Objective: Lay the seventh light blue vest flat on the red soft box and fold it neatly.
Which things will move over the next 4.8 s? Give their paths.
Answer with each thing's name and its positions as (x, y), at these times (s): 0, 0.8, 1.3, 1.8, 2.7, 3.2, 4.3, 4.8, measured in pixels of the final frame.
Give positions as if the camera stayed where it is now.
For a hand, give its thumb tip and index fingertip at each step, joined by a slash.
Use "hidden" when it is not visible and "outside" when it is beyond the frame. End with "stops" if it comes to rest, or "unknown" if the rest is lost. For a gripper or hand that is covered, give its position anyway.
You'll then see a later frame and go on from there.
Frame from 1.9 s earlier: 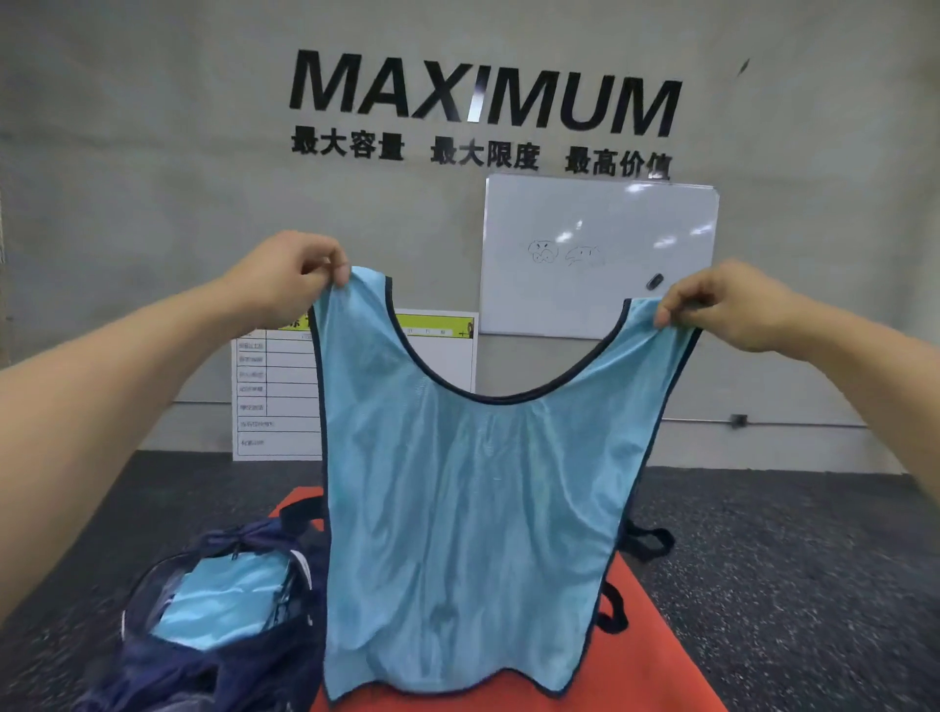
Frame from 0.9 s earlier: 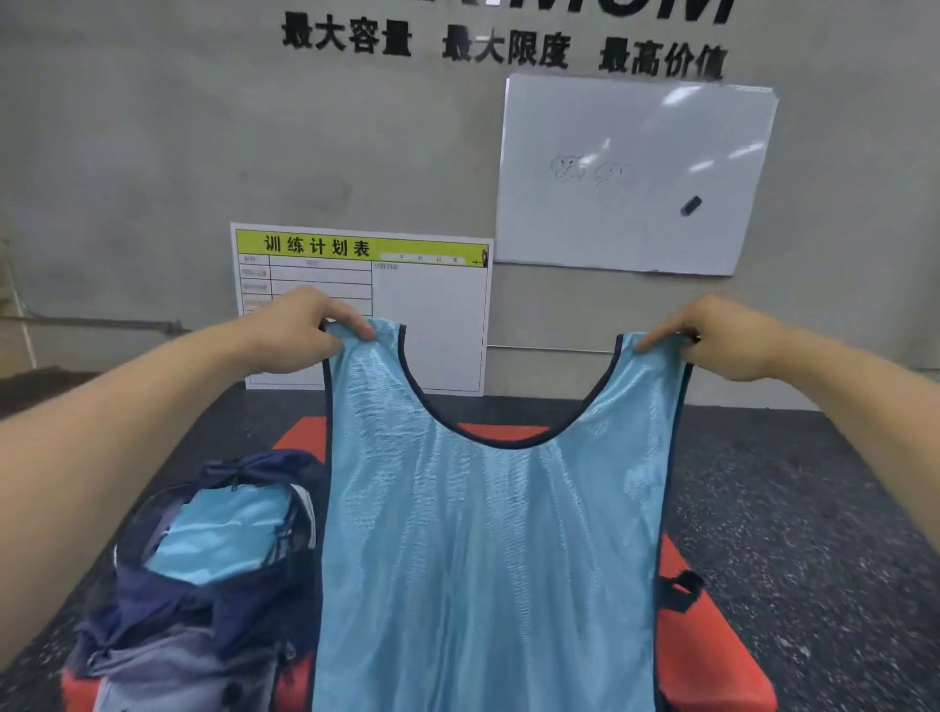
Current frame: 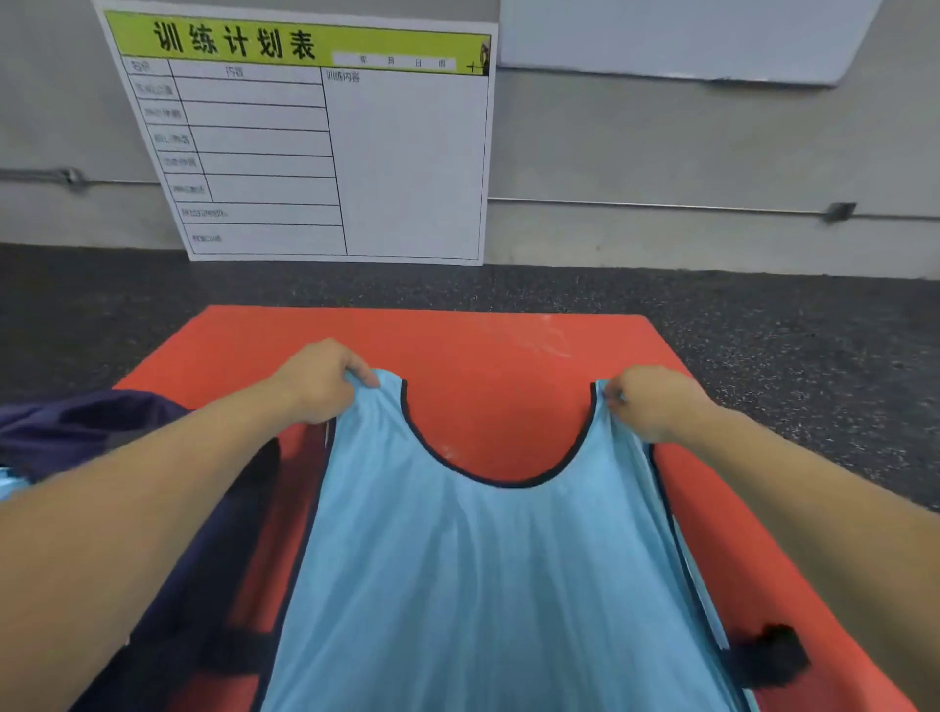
light blue vest with black trim: (499, 617) (508, 553) (520, 585) (527, 616) (529, 622) (536, 674) (527, 635) outside
left hand: (327, 384)/(372, 382) (402, 450)/(382, 414) (416, 535)/(390, 484) (409, 653)/(386, 587) outside outside outside outside
right hand: (623, 402)/(620, 413) (620, 434)/(635, 407) (633, 512)/(647, 475) (681, 626)/(687, 565) outside outside outside outside

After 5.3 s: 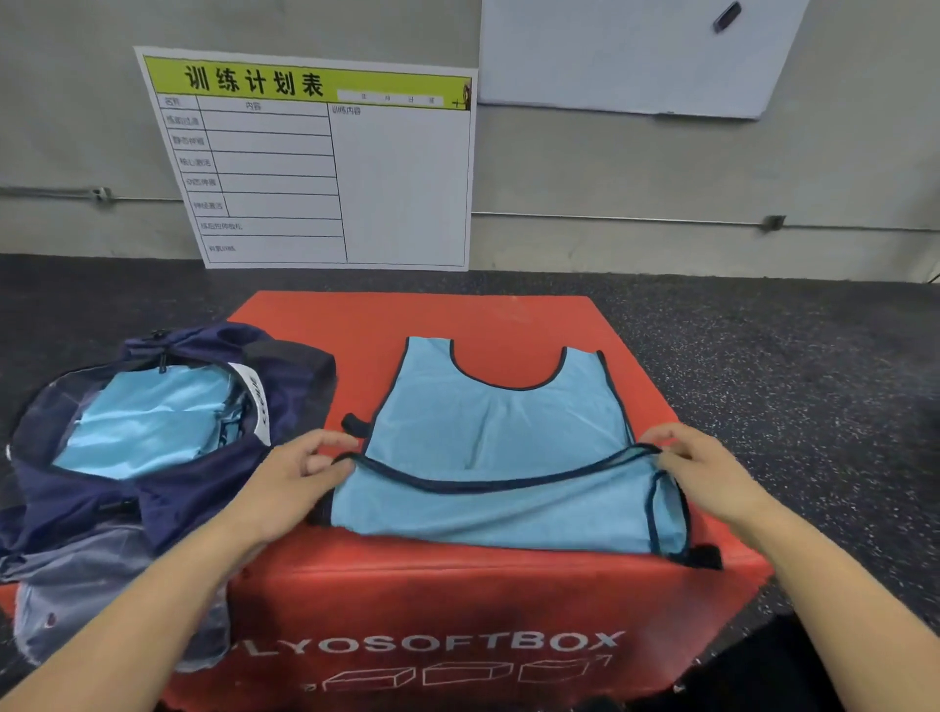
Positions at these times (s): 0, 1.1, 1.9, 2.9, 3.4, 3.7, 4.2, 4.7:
light blue vest with black trim: (502, 462) (504, 444) (506, 442) (495, 492) (494, 469) (491, 464) (487, 450) (486, 446)
left hand: (353, 469)/(361, 455) (396, 437)/(411, 419) (395, 466)/(401, 428) (369, 493)/(379, 475) (373, 460)/(383, 427) (366, 443)/(385, 408) (354, 412)/(377, 383) (360, 401)/(381, 379)
right hand: (658, 466)/(635, 451) (644, 435)/(618, 425) (630, 485)/(617, 427) (631, 504)/(594, 463) (606, 451)/(578, 417) (617, 453)/(587, 420) (601, 416)/(581, 388) (603, 406)/(583, 378)

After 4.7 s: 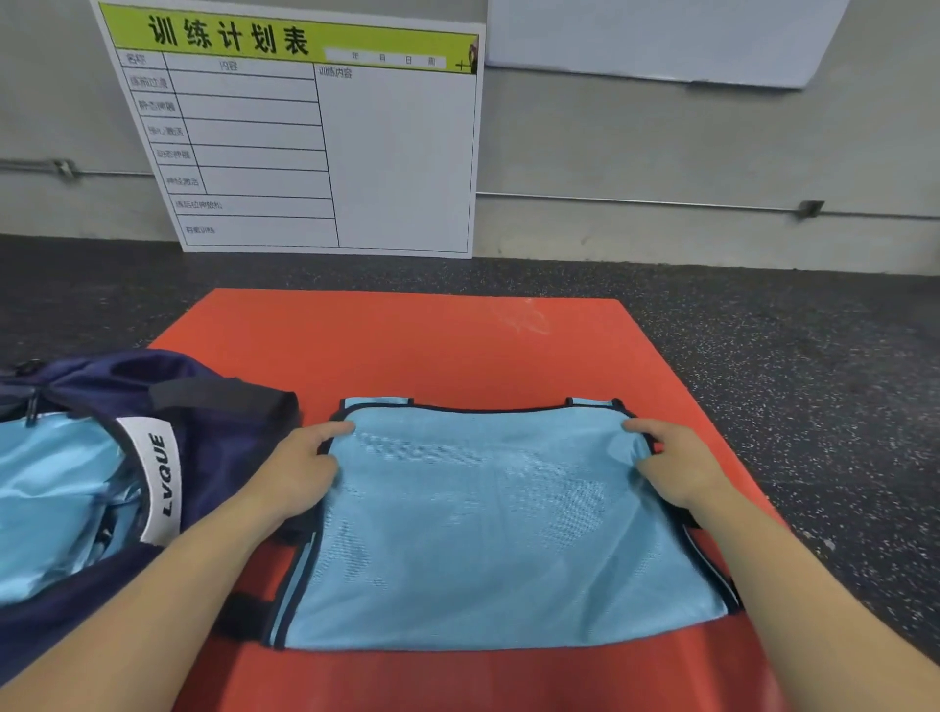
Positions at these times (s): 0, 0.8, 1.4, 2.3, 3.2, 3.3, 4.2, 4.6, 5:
light blue vest with black trim: (495, 521) (488, 523) (511, 519) (496, 520) (497, 515) (498, 518) (520, 469) (529, 480) (517, 475)
left hand: (320, 459)/(352, 423) (376, 480)/(355, 447) (402, 523)/(398, 459) (344, 521)/(351, 468) (311, 526)/(321, 476) (318, 528)/(325, 483) (324, 511)/(336, 456) (380, 496)/(387, 457) (425, 458)/(410, 422)
right hand: (655, 465)/(625, 422) (589, 456)/(607, 426) (425, 564)/(408, 493) (398, 573)/(384, 506) (403, 554)/(395, 490) (401, 566)/(387, 503) (470, 383)/(470, 361) (641, 468)/(644, 443) (686, 522)/(670, 496)

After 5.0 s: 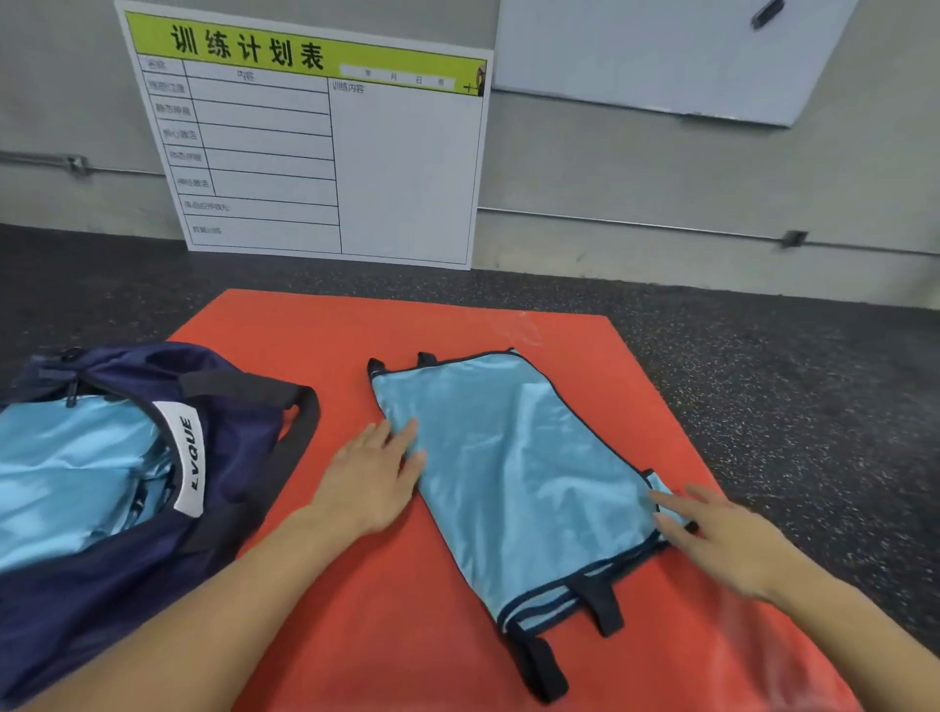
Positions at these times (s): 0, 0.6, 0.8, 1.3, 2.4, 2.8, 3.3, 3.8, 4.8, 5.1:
light blue vest with black trim: (507, 470) (522, 490) (526, 481) (512, 472) (454, 533) (454, 549) (450, 534) (448, 525) (455, 573) (457, 537)
left hand: (426, 450)/(412, 419) (434, 679)/(458, 614) (471, 676)/(488, 618) (510, 662)/(525, 596) (301, 710)/(331, 679) (326, 580)/(354, 609) (342, 577)/(367, 564) (330, 606)/(357, 546) (315, 618)/(351, 547) (332, 536)/(361, 466)
right hand: (654, 516)/(643, 495) (691, 607)/(670, 551) (717, 613)/(679, 556) (675, 560)/(649, 524) outside/(579, 666) (606, 631)/(597, 627) (591, 554)/(565, 520) (550, 575)/(531, 564) (575, 628)/(536, 550) (572, 537)/(540, 468)

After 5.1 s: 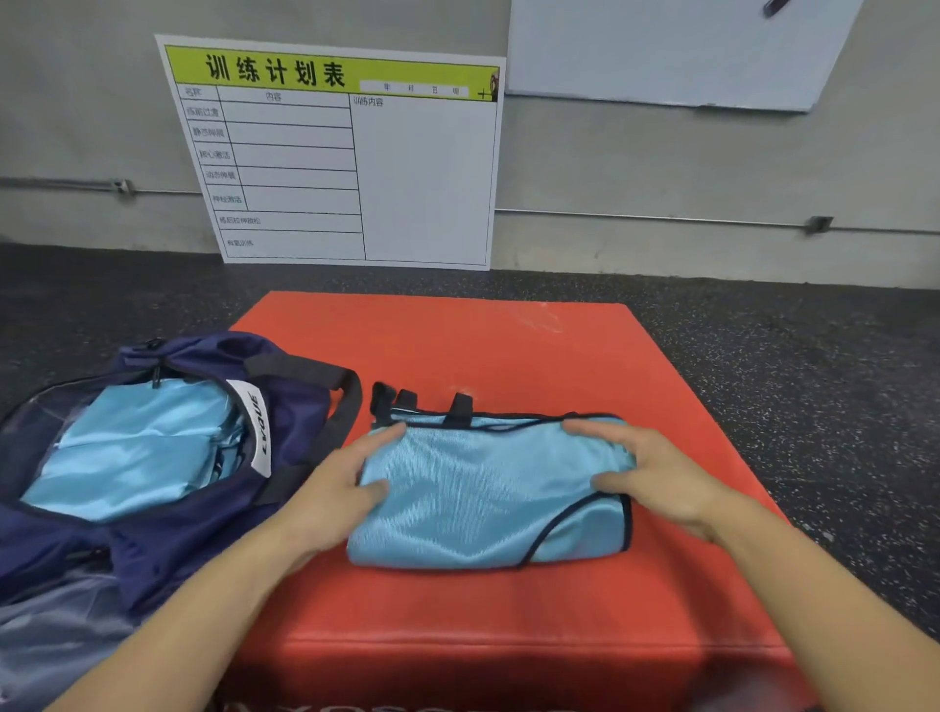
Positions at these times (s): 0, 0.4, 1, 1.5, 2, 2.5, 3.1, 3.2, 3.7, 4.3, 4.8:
light blue vest with black trim: (492, 489) (479, 470) (469, 471) (476, 474) (466, 477) (479, 461) (499, 477) (493, 489) (473, 527) (476, 532) (469, 525)
left hand: (383, 490)/(405, 430) (385, 443)/(410, 398) (399, 442)/(418, 397) (410, 451)/(393, 412) (405, 455)/(398, 416) (410, 461)/(426, 425) (399, 503)/(426, 455) (407, 525)/(435, 471) (441, 662)/(462, 578) (330, 707)/(365, 613) (343, 695)/(382, 609)
right hand: (595, 488)/(564, 428) (575, 451)/(552, 403) (517, 438)/(504, 392) (565, 435)/(580, 410) (514, 450)/(517, 420) (477, 440)/(463, 416) (548, 477)/(566, 449) (547, 514)/(558, 467) (575, 687)/(532, 611) (632, 711)/(582, 658) (572, 682)/(540, 640)

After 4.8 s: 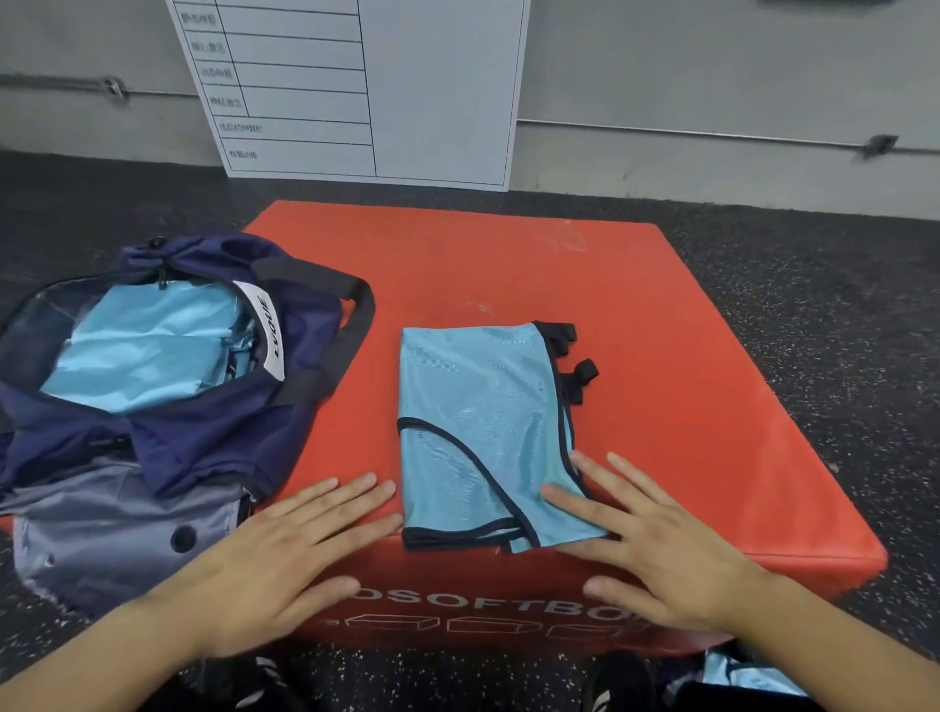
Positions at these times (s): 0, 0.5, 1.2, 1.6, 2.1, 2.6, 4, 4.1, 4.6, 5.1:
light blue vest with black trim: (485, 433) (482, 410) (481, 387) (477, 410) (480, 397) (474, 402) (480, 403) (481, 404) (498, 384) (489, 382)
left hand: (362, 577)/(398, 505) (431, 582)/(466, 531) (437, 391)/(455, 382) (403, 425)/(427, 392) (397, 399)/(424, 351) (425, 406)/(423, 362) (425, 437)/(433, 389) (423, 436)/(428, 387) (408, 469)/(425, 392) (427, 476)/(447, 429)
right hand: (579, 577)/(549, 541) (570, 439)/(555, 460) (523, 362)/(507, 352) (528, 426)/(515, 411) (539, 391)/(522, 359) (482, 376)/(495, 342) (482, 486)/(485, 425) (496, 508)/(501, 446) (570, 412)/(582, 382) (492, 494)/(473, 452)

